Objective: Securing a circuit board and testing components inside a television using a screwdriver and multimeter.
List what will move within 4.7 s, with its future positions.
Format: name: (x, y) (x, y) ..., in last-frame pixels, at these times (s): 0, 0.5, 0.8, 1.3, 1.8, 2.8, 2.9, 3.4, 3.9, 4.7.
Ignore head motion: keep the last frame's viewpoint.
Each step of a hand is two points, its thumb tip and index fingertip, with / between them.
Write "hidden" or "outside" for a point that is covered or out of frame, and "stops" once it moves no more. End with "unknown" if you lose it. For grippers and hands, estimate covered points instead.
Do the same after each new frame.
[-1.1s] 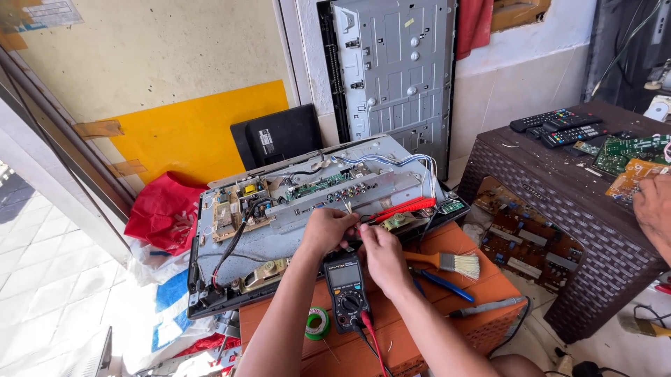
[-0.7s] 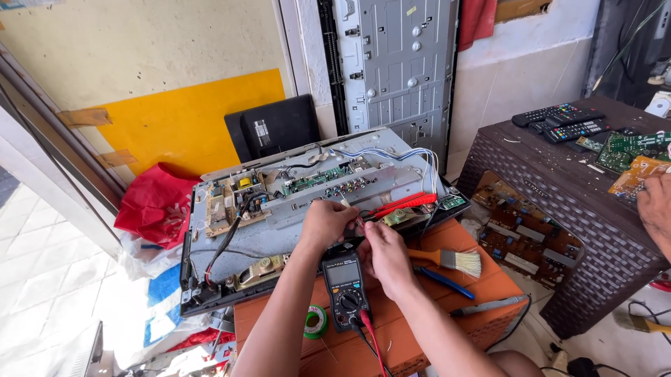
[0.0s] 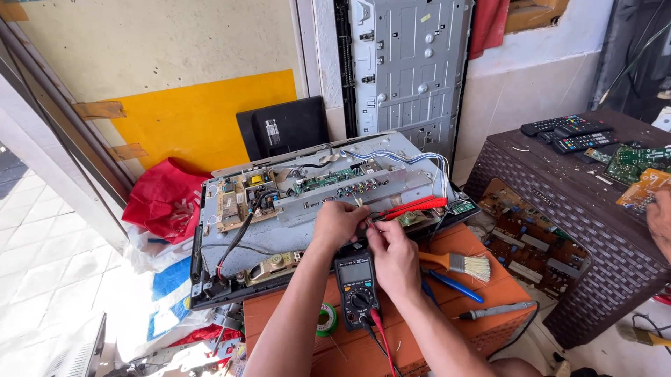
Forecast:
right hand: (369, 234)/(373, 231) (378, 226)/(369, 234) (365, 237)/(374, 230) (368, 233)/(372, 229) (374, 230)/(371, 238) (382, 221)/(370, 232) (366, 232)/(373, 228) (367, 236)/(372, 231) (365, 235)/(373, 230) (375, 222)/(368, 232)

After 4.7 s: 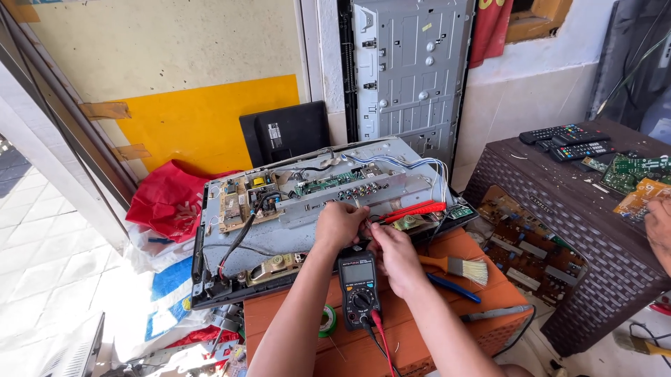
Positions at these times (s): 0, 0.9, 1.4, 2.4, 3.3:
small red-handled screwdriver: (370, 225) (365, 217) (366, 216) (363, 212) (364, 207)
left hand: (362, 212)/(363, 223) (343, 184)/(340, 188) (344, 184)/(343, 187) (344, 185)/(342, 187) (340, 184)/(337, 185)
right hand: (374, 223)/(367, 233) (370, 216)/(364, 228) (374, 215)/(367, 220) (371, 212)/(370, 214) (369, 208)/(368, 206)

